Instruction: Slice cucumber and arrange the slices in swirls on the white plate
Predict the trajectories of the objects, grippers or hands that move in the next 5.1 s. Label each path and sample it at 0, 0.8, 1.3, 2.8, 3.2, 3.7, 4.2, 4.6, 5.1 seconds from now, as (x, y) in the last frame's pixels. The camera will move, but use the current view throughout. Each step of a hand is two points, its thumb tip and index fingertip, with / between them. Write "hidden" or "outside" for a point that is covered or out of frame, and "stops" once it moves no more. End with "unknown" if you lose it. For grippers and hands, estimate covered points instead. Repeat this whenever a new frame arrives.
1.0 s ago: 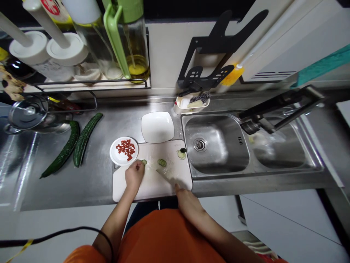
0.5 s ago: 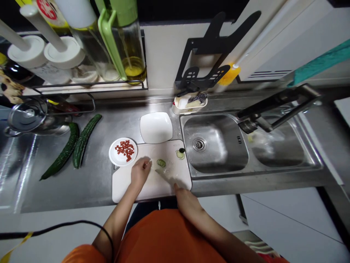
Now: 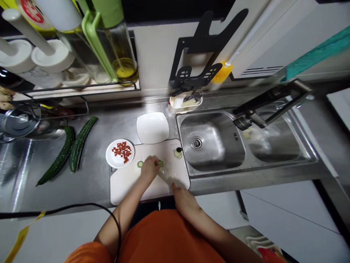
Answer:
thin cucumber slice: (160, 163) (159, 162) (152, 167) (151, 167) (150, 166) (140, 163) stops
left hand: (157, 165)/(159, 163) (156, 164)/(158, 164) (150, 166)/(151, 165) (149, 167)/(150, 168) (149, 166)/(149, 169) (138, 165)/(138, 166) (151, 163)/(151, 163) (156, 164)/(158, 161) (159, 163)/(159, 163)

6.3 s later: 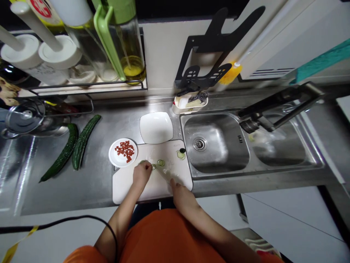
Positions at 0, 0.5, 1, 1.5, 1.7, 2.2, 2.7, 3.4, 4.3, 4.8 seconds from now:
thin cucumber slice: (154, 167) (153, 166) (154, 166) (150, 165) (144, 162) (144, 163) (142, 163) (142, 163) hidden hidden
left hand: (150, 166)/(152, 168) (150, 166)/(152, 167) (150, 166)/(152, 167) (148, 165)/(148, 168) (141, 164)/(142, 166) (140, 164)/(141, 163) (158, 163)/(160, 160) (158, 164)/(160, 162) (151, 164)/(152, 165) (151, 164)/(152, 165)

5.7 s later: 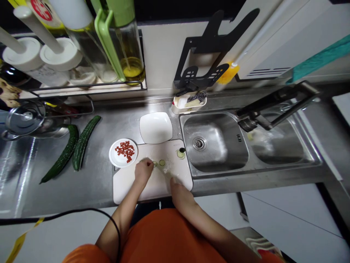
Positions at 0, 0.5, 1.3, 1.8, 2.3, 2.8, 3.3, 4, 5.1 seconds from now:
thin cucumber slice: (155, 164) (146, 163) (143, 163) (142, 164) (142, 164) hidden hidden hidden hidden
thin cucumber slice: (162, 162) (162, 162) (162, 162) (162, 162) (160, 164) (157, 164) (156, 164) (157, 165) (143, 163)
left hand: (152, 164)/(152, 165) (144, 164)/(144, 168) (156, 162)/(158, 158) (162, 163)/(163, 163) (159, 162)/(160, 163) (154, 164)/(155, 166) (153, 165)/(155, 166) (154, 164)/(155, 166) (139, 165)/(141, 166)
right hand: (179, 189)/(172, 184) (183, 194)/(176, 187) (182, 193)/(175, 188) (182, 191)/(175, 186) (183, 191)/(176, 187) (185, 194)/(177, 186) (181, 191)/(173, 184) (183, 195)/(176, 187) (188, 195)/(178, 185)

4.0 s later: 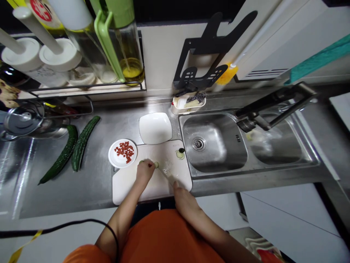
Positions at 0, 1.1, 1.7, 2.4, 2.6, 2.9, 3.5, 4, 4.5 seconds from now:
kitchen knife with black handle: (169, 178) (170, 177) (180, 165) (178, 157) (184, 166) stops
white square plate: (155, 128) (155, 128) (155, 128) (155, 128) (155, 128) (155, 128) (158, 134) (160, 154) (161, 156)
thin cucumber slice: (156, 165) (143, 164) stops
left hand: (154, 165)/(155, 167) (139, 166)/(140, 167) (138, 170)/(140, 168) (138, 167)/(138, 163) (143, 153)/(138, 147) (147, 141)/(145, 141) (146, 147)/(145, 147) (149, 168)/(148, 168) (149, 169)/(147, 168)
right hand: (183, 195)/(175, 187) (188, 196)/(178, 185) (188, 182)/(183, 169) (181, 173)/(180, 162) (176, 152)/(178, 143) (173, 132)/(172, 131) (175, 140)/(175, 138) (176, 163)/(180, 153) (175, 164)/(180, 154)

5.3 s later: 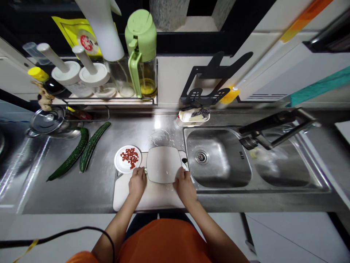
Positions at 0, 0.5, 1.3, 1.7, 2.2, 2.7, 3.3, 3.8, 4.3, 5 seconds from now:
thin cucumber slice: (145, 171) (145, 170) (145, 171) (152, 172) (157, 171) (163, 162) (164, 151) stops
left hand: (144, 172)/(145, 167) (144, 172)/(144, 166) (143, 175)/(143, 175) (151, 174)/(151, 173) (156, 167)/(158, 170) (160, 160)/(159, 159) (163, 149)/(163, 150) (162, 148)/(163, 147) (160, 161)/(164, 154) (161, 159)/(164, 152)
right hand: (178, 179)/(182, 168) (177, 180)/(179, 168) (162, 178)/(159, 172) (155, 172)/(154, 175) (159, 174)/(158, 175) (166, 165)/(166, 163) (168, 155)/(165, 155) (167, 156)/(164, 156) (166, 163)/(163, 156) (166, 162)/(163, 155)

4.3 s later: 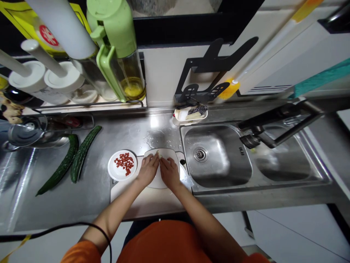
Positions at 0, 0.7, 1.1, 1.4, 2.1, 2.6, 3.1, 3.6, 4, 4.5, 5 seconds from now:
thin cucumber slice: hidden hidden hidden hidden (140, 177) (141, 177) (141, 177) (140, 179) (148, 180) (153, 179) (156, 171)
left hand: (156, 165)/(160, 157) (157, 163)/(160, 155) (156, 163)/(160, 155) (155, 164)/(160, 155) (138, 181)/(139, 175) (139, 181)/(141, 174) (139, 181)/(140, 178) (139, 182)/(138, 178) (148, 183)/(148, 181) (153, 175)/(155, 176) (154, 170)/(153, 168)
right hand: (163, 167)/(159, 160) (163, 165)/(159, 158) (163, 166)/(159, 159) (162, 165)/(159, 159) (164, 182)/(159, 176) (163, 185)/(158, 180) (163, 186)/(157, 181) (158, 184)/(153, 181) (151, 180)/(150, 180) (153, 181)/(154, 182) (161, 172)/(160, 173)

